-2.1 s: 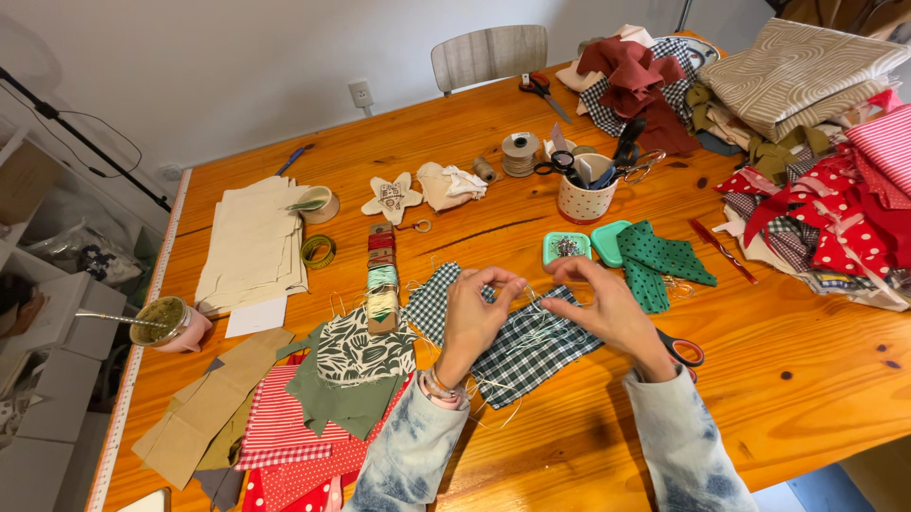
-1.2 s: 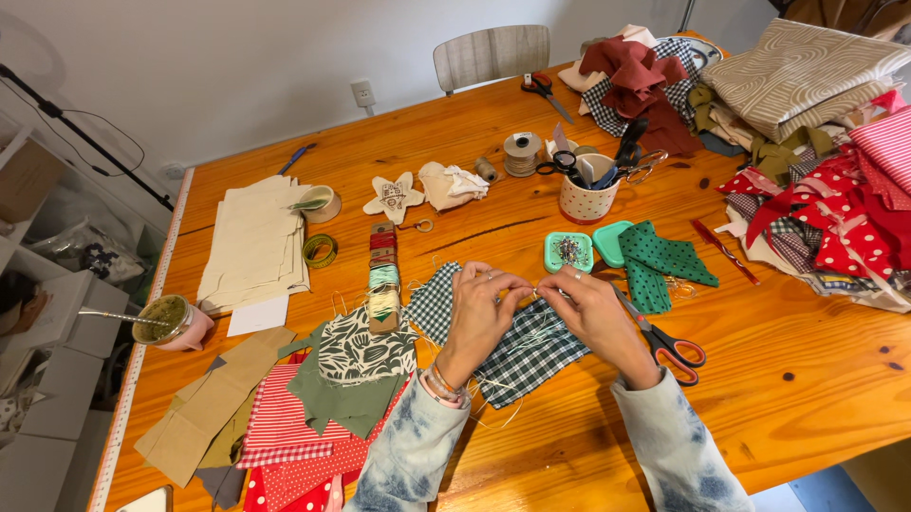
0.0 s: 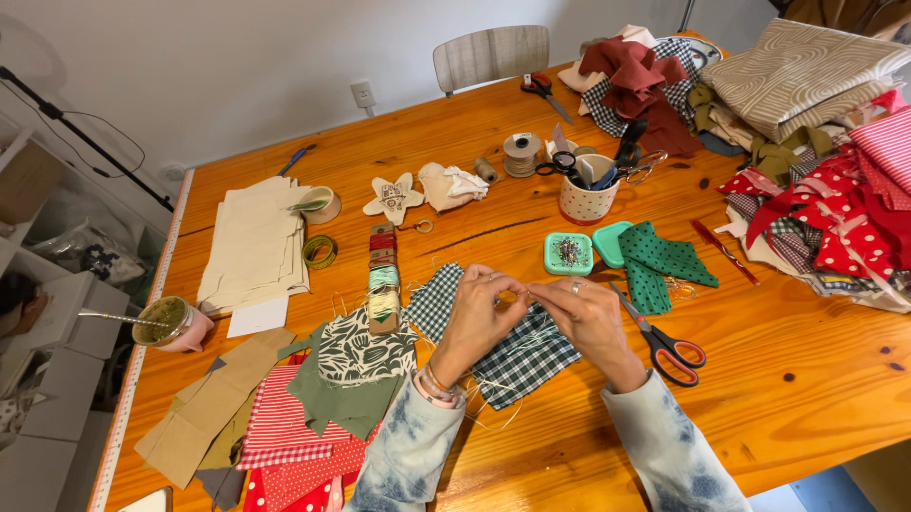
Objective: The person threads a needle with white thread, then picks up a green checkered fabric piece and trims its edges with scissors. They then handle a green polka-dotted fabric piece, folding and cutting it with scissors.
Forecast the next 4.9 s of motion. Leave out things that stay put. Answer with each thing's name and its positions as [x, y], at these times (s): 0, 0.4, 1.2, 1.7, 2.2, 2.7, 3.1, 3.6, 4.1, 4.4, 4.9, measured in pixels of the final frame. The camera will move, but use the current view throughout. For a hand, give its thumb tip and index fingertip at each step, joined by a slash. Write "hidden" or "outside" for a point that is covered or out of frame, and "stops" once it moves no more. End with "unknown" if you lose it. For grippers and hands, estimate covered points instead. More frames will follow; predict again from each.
white thread: [528, 296] [528, 306] [521, 306] [529, 294] [538, 289] [536, 296] [536, 298] [538, 295] [546, 301] [537, 314] [538, 304]
left hand: [524, 297]/[525, 296] [525, 306]/[527, 302] [519, 310]/[521, 302] [525, 296]/[526, 290] [531, 287]/[536, 272] [539, 301]/[539, 285] [530, 299]/[531, 292] [546, 306]/[548, 289] [524, 313]/[522, 301] [525, 315]/[522, 315] [526, 314]/[523, 314]
right hand: [539, 293]/[528, 292] [534, 301]/[524, 297] [532, 306]/[525, 304] [530, 293]/[534, 290] [543, 288]/[544, 287] [539, 293]/[539, 294] [545, 291]/[540, 290] [548, 292]/[547, 293] [570, 295]/[572, 295] [558, 326]/[552, 330] [552, 305]/[546, 301]

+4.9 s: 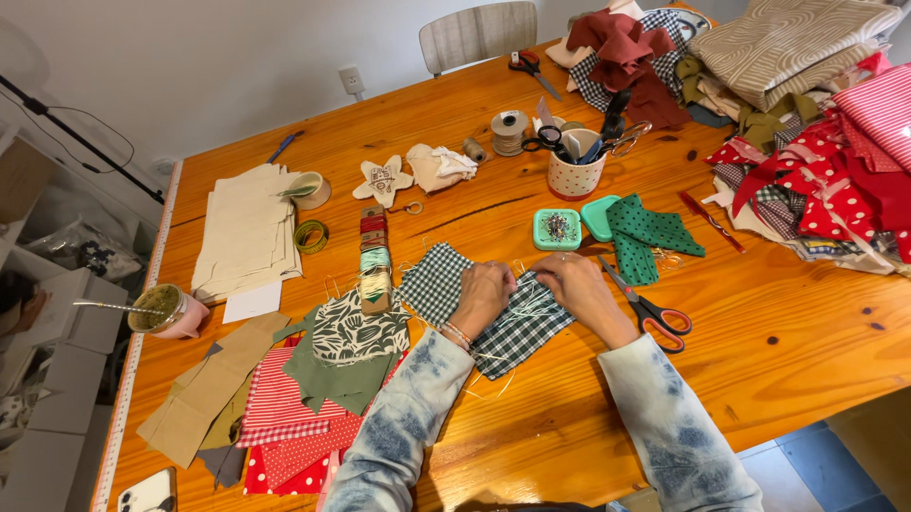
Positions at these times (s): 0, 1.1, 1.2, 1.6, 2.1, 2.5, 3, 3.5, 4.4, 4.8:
white thread: [524, 276] [527, 250] [527, 251] [521, 247] [526, 252] [517, 258] [524, 256] [521, 259] [522, 258] [517, 270]
left hand: [513, 287]/[511, 287] [504, 253]/[511, 260] [501, 250]/[508, 257] [495, 242]/[498, 239] [522, 255]/[523, 247] [524, 277]/[521, 239] [509, 248]/[515, 248] [518, 253]/[518, 255] [515, 257]/[519, 257] [510, 276]/[511, 268]
right hand: [536, 275]/[531, 272] [547, 236]/[549, 226] [547, 238]/[550, 226] [545, 251]/[547, 237] [529, 259]/[523, 247] [530, 253]/[522, 250] [532, 264]/[528, 259] [527, 253]/[516, 247] [525, 257]/[523, 255] [520, 264]/[514, 264]

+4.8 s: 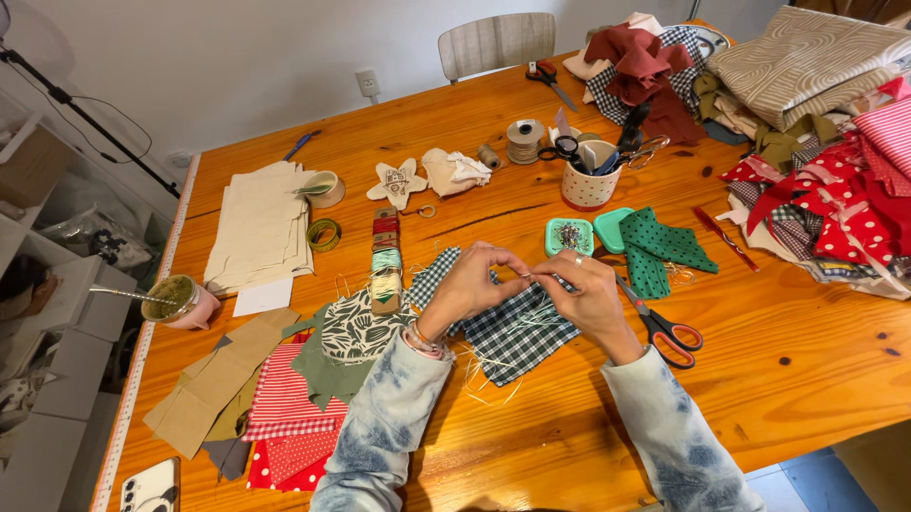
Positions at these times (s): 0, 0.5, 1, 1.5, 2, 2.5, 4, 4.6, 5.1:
left hand: [525, 285]/[526, 277] [523, 291]/[527, 292] [522, 289]/[525, 281] [527, 280]/[520, 269] [532, 270]/[528, 268] [530, 270]/[529, 257] [509, 273]/[510, 264] [523, 261]/[523, 263] [533, 268]/[534, 265]

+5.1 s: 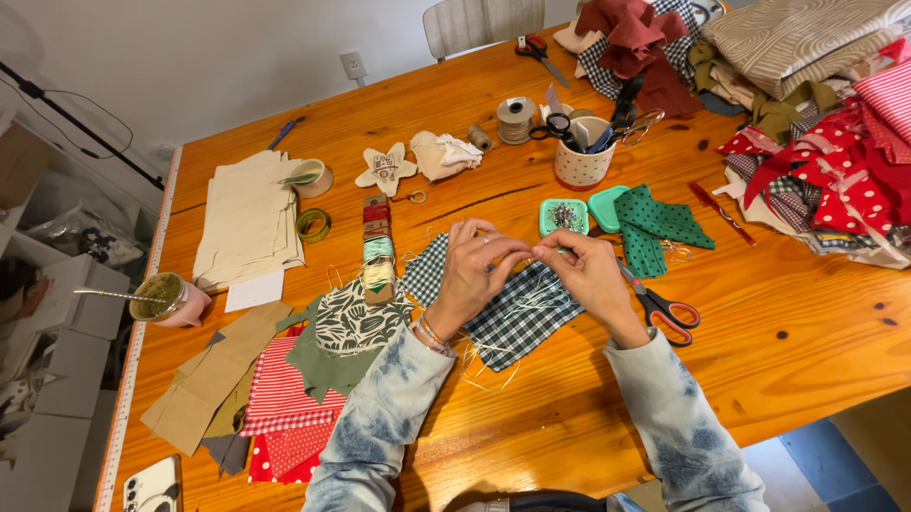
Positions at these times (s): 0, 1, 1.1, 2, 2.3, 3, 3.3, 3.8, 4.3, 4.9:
large green checkered fabric piece: [524, 314] [524, 314] [524, 314] [522, 311] [518, 315] [518, 315] [518, 315] [518, 315] [532, 300] [537, 300]
cardboard card wound with colored threads: [377, 250] [377, 250] [377, 250] [377, 250] [377, 250] [382, 198] [361, 209] [357, 219] stops
white thread: [534, 255] [547, 272] [548, 265] [545, 273] [537, 281] [522, 305] [525, 304] [520, 294] [572, 270] [579, 272]
sewing needle: [540, 249] [566, 254] [567, 251] hidden hidden hidden hidden hidden hidden hidden
left hand: [528, 251]/[528, 248] [523, 289]/[520, 288] [522, 281]/[519, 280] [482, 396]/[488, 340] [459, 338]/[458, 331] [385, 232]/[373, 203] [371, 227]/[359, 195] [482, 262]/[459, 246] [529, 313]/[506, 267] [521, 309]/[519, 292]
right hand: [536, 252]/[537, 255] [573, 261]/[569, 260] [579, 254]/[575, 252] [546, 271]/[542, 266] [538, 280]/[536, 278] [523, 309]/[522, 308] [531, 306]/[530, 306] [523, 297]/[520, 293] [568, 277]/[562, 268] [575, 263]/[579, 260]

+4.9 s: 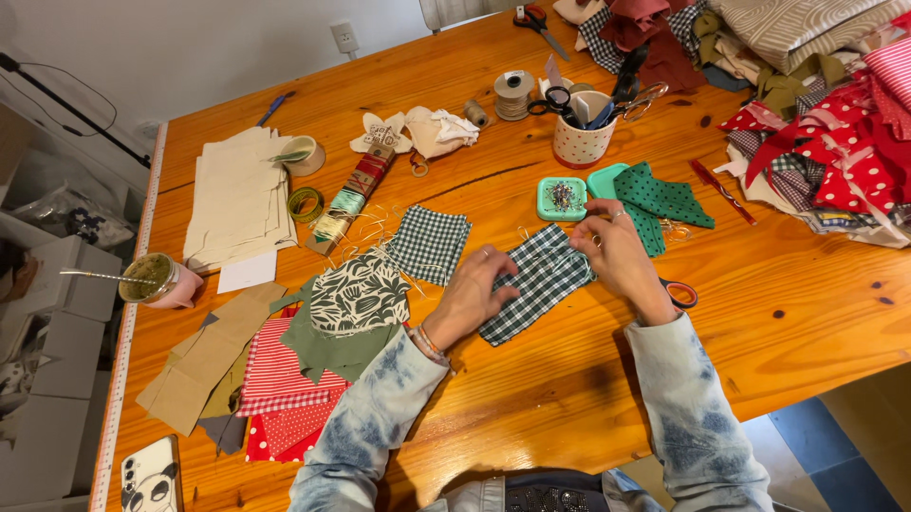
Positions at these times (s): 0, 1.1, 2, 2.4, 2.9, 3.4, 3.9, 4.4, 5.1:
large green checkered fabric piece: [534, 283] [534, 349] [525, 295] [526, 301] [521, 308] [527, 309] stops
white thread: [576, 253] [513, 236] [519, 216] [519, 215] [521, 216] [521, 214] [512, 211] stops
sewing needle: hidden hidden [546, 243] [538, 265] [546, 268] hidden hidden hidden hidden
left hand: [517, 291]/[515, 274] [565, 369]/[567, 329] [526, 263]/[524, 260] [538, 280]/[538, 272] [541, 281]/[535, 270] [542, 295]/[527, 273] [536, 274]/[531, 271] [548, 273]/[545, 258] [546, 292]/[547, 252]
right hand: [573, 244]/[576, 242] [507, 263]/[496, 252] [559, 246]/[549, 242] [540, 261]/[531, 260] [545, 271]/[539, 275] [550, 273]/[550, 276] [549, 266]/[546, 269] [556, 267]/[546, 269] [550, 281]/[541, 282]

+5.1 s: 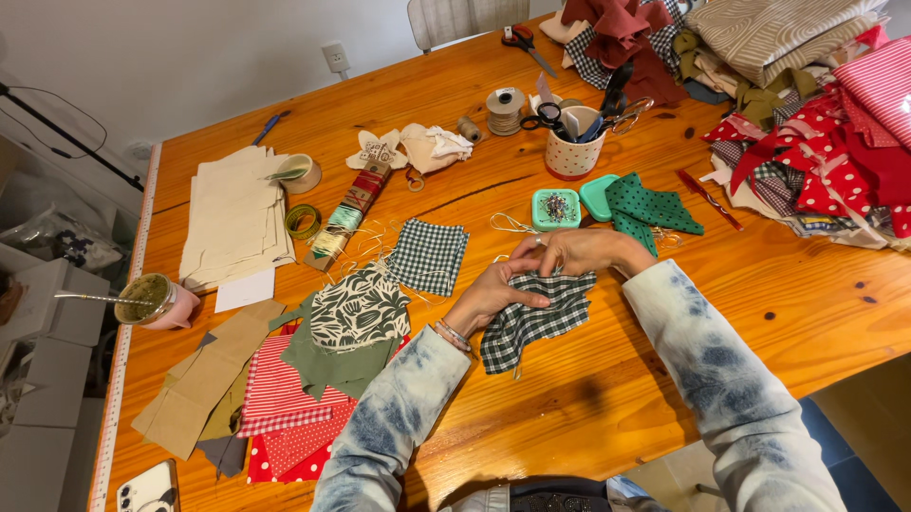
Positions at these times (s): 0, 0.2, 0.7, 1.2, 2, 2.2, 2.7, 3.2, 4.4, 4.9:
large green checkered fabric piece: [535, 316] [537, 321] [538, 322] [535, 310] [528, 310] [527, 299] [522, 304] [523, 303] [523, 312] [524, 315]
left hand: [546, 302]/[545, 263] [543, 304]/[546, 272] [552, 313]/[549, 261] [543, 298]/[531, 261] [544, 284]/[532, 279] [543, 273]/[532, 275] [542, 270]/[530, 272] [540, 266]/[530, 267] [539, 268]/[532, 272] [542, 273]/[537, 273]
right hand: [549, 291]/[540, 293] [556, 293]/[542, 299] [551, 289]/[539, 298] [557, 298]/[531, 262] [534, 249]/[531, 226] [536, 267]/[532, 221] [538, 277]/[538, 272] [553, 250]/[551, 251] [543, 262]/[544, 258] [544, 267]/[546, 262]

